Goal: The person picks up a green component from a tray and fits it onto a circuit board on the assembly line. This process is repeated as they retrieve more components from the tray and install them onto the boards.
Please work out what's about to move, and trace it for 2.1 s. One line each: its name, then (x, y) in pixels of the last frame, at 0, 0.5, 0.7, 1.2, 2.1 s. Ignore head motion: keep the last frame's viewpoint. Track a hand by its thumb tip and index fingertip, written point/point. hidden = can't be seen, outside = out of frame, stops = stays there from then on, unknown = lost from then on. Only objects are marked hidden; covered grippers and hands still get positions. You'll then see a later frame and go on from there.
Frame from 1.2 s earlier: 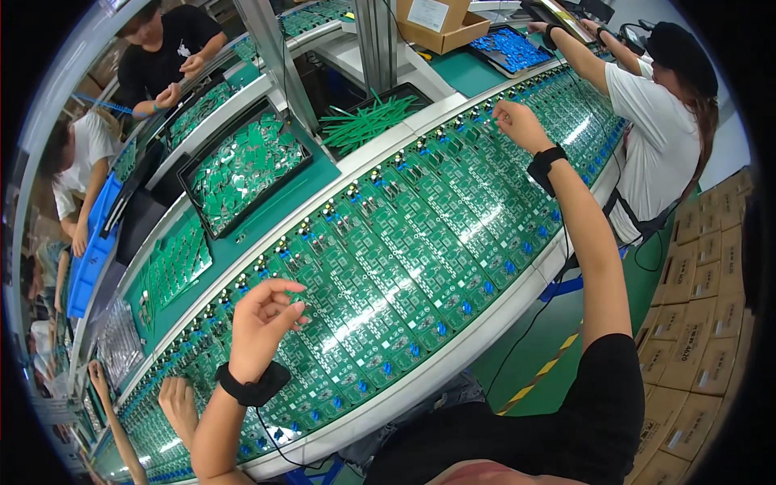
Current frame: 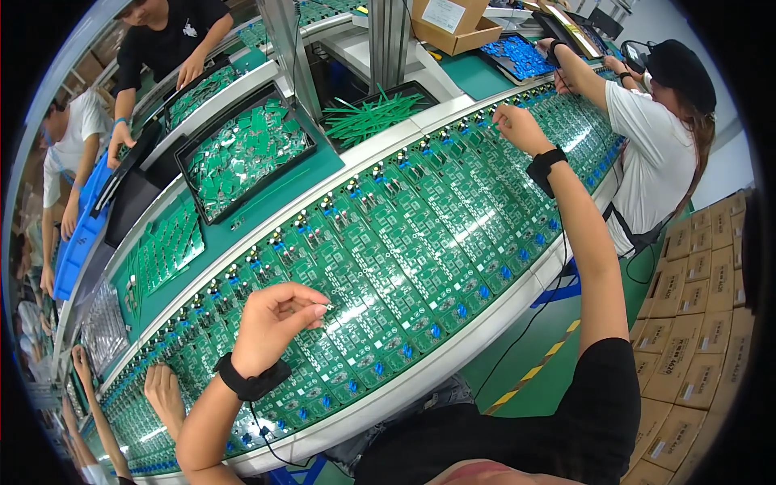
small green circuit component: (327, 308) (321, 297) (314, 272) (363, 199) hidden
left hand: (320, 311)/(324, 300) (316, 296)/(319, 288) (307, 275)/(311, 260) (349, 203)/(351, 196) (240, 191)/(231, 179)
right hand: (502, 125)/(497, 121) (496, 118)/(493, 117) (493, 119)/(491, 114) (380, 191)/(376, 183) (497, 124)/(495, 122)

